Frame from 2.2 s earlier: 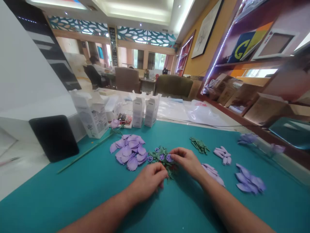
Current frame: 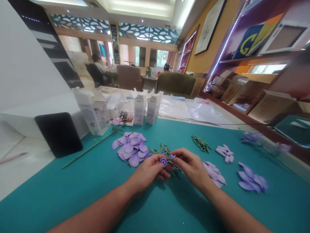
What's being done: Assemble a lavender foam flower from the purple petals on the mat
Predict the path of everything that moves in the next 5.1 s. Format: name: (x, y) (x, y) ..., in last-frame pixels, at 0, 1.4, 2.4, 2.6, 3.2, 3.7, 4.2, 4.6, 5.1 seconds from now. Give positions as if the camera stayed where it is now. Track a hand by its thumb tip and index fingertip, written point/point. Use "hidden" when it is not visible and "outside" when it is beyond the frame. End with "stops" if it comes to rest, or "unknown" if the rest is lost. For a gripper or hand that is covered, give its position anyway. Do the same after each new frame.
purple plastic ring flower base: (164, 161) (165, 162) (167, 163) (165, 162) (163, 164) (165, 168) (167, 171) (169, 174) (170, 175)
small purple plastic ring insert: (172, 157) (166, 161) (168, 162) (166, 161) hidden hidden hidden hidden hidden
left hand: (168, 164)/(169, 161) (167, 168)/(171, 162) (167, 168)/(173, 164) (168, 165)/(174, 161) (169, 165)/(170, 165) (172, 165)/(172, 167) (174, 165)/(171, 164) (176, 171)/(176, 171) (178, 171)/(174, 171)
right hand: (172, 158)/(170, 157) (168, 164)/(168, 166) (169, 164)/(172, 168) (169, 162)/(169, 161) (166, 169)/(160, 162) (166, 171)/(161, 163) (165, 169)/(163, 158) (207, 144)/(202, 143) (266, 164)/(262, 163)

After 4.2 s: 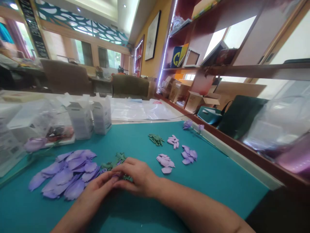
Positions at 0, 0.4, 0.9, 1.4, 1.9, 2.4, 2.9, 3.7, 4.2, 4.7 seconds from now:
purple plastic ring flower base: (118, 186) (120, 188) (121, 188) (120, 188) (120, 189) (121, 191) (120, 188) (118, 184) stops
purple cupped petal: hidden hidden hidden hidden hidden (185, 147) (173, 135) (126, 172) stops
left hand: (123, 176)/(123, 175) (125, 181)/(129, 180) (129, 180)/(127, 181) (125, 180)/(125, 182) (126, 182)/(126, 184) (124, 185)/(126, 187) (124, 193)/(127, 190) (124, 189)/(129, 176) (123, 187)/(128, 175) (123, 187)/(129, 175)
right hand: (113, 185)/(111, 174) (154, 143)/(151, 143) (195, 143)/(193, 143) (186, 143)/(187, 143) (184, 144)/(185, 144) (183, 147)/(185, 148) (169, 135)/(169, 133) (125, 169)/(124, 169) (125, 171)/(125, 170) (125, 173)/(125, 173)

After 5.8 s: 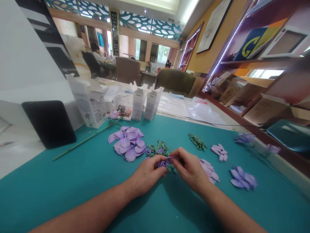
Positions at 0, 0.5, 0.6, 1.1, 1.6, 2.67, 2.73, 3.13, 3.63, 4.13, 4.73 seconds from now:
purple cupped petal: hidden hidden hidden hidden hidden hidden hidden hidden hidden (239, 169) (235, 152)
left hand: (166, 170)/(172, 163) (166, 169)/(171, 163) (166, 170)/(172, 163) (165, 170)/(171, 164) (165, 169)/(171, 165) (172, 169)/(172, 165) (172, 168)/(171, 164) (169, 165)/(166, 161) (170, 166)/(167, 162) (170, 165)/(166, 161) (172, 169)/(168, 162)
right hand: (172, 158)/(171, 160) (172, 158)/(170, 160) (172, 159)/(170, 161) (171, 159)/(170, 161) (171, 159)/(169, 162) (176, 152)/(171, 151) (183, 145)/(178, 145) (224, 149)/(220, 149) (238, 156)/(234, 155) (236, 163)/(240, 165) (237, 150)/(234, 151)

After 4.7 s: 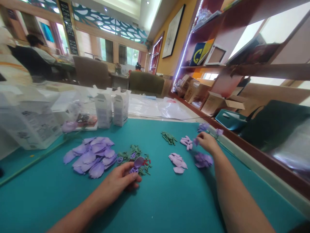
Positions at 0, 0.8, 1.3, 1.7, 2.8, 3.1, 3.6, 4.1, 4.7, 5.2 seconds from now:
purple cupped petal: (139, 162) (135, 164) (139, 160) (139, 159) (135, 166) (136, 167) (136, 169) (134, 168) stops
purple cupped petal: (197, 141) (144, 164) (144, 165) (143, 167) (142, 167) (143, 166) stops
left hand: (142, 173)/(140, 167) (140, 176)/(141, 166) (139, 175)/(142, 168) (140, 176)/(142, 167) (139, 176)/(141, 172) (142, 179)/(141, 172) (143, 178)/(145, 175) (143, 174)/(142, 170) stops
right hand: (198, 139)/(196, 140) (147, 162)/(148, 161) (147, 162)/(147, 162) (147, 163)/(146, 164) (146, 165)/(145, 166) (146, 163)/(144, 163) (149, 156)/(145, 156) (190, 140)/(188, 142) (201, 164)/(196, 164) (202, 164)/(199, 164)

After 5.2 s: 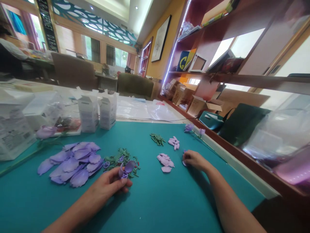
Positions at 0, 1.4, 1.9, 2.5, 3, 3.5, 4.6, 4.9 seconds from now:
purple plastic ring flower base: (124, 175) (124, 176) (119, 173) (119, 172) (119, 172) (120, 170) stops
purple cupped petal: (121, 171) (121, 172) (116, 175) (117, 174) (117, 175) (117, 175) (116, 173) (116, 173)
purple cupped petal: (130, 167) (130, 168) (121, 164) (120, 162) (120, 163) (119, 163) stops
purple cupped petal: hidden hidden (142, 155) (130, 165) (128, 167) (127, 168) (125, 169) (124, 167)
left hand: (130, 177)/(130, 173) (130, 177)/(130, 173) (128, 178)/(126, 169) (127, 177)/(127, 166) (127, 172)/(128, 169) (125, 172)/(129, 165) unknown

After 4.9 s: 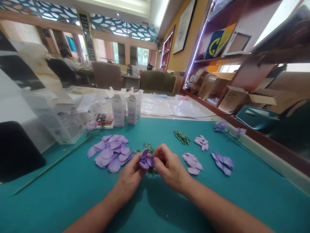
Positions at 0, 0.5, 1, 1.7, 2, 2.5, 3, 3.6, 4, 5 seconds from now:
purple plastic ring flower base: (145, 162) (144, 160) (144, 161) (146, 165) (147, 166) (148, 168) (148, 169) (148, 169) (147, 168) (147, 166)
purple cupped petal: (144, 166) (141, 161) (142, 163) (144, 167) (145, 169) (147, 172) (149, 173) (148, 173) (148, 172) (147, 169)
purple cupped petal: (145, 155) (143, 152) (144, 153) (146, 156) (147, 157) (148, 160) (149, 161) (149, 162) (148, 160) (147, 158)
purple cupped petal: (151, 162) (151, 159) (152, 160) (154, 164) (155, 166) (154, 169) (153, 170) (153, 170) (152, 169) (156, 165)
narrow pale lilac petal: hidden hidden hidden (197, 136) (172, 145) (151, 167) (149, 167) (149, 167) (147, 167) (150, 163)
left hand: (151, 163)/(152, 156) (150, 161)/(148, 155) (150, 163)/(150, 157) (153, 166)/(152, 162) (153, 167)/(153, 163) (150, 169)/(155, 164) (148, 171)/(155, 164) (147, 171)/(154, 166) (146, 171)/(153, 165) (149, 167)/(153, 161)
right hand: (154, 160)/(155, 159) (189, 132)/(187, 134) (201, 145)/(202, 147) (195, 140)/(194, 139) (176, 145)/(177, 145) (155, 167)/(155, 170) (153, 168)/(155, 172) (153, 168)/(154, 173) (152, 166)/(151, 171) (155, 168)/(153, 159)

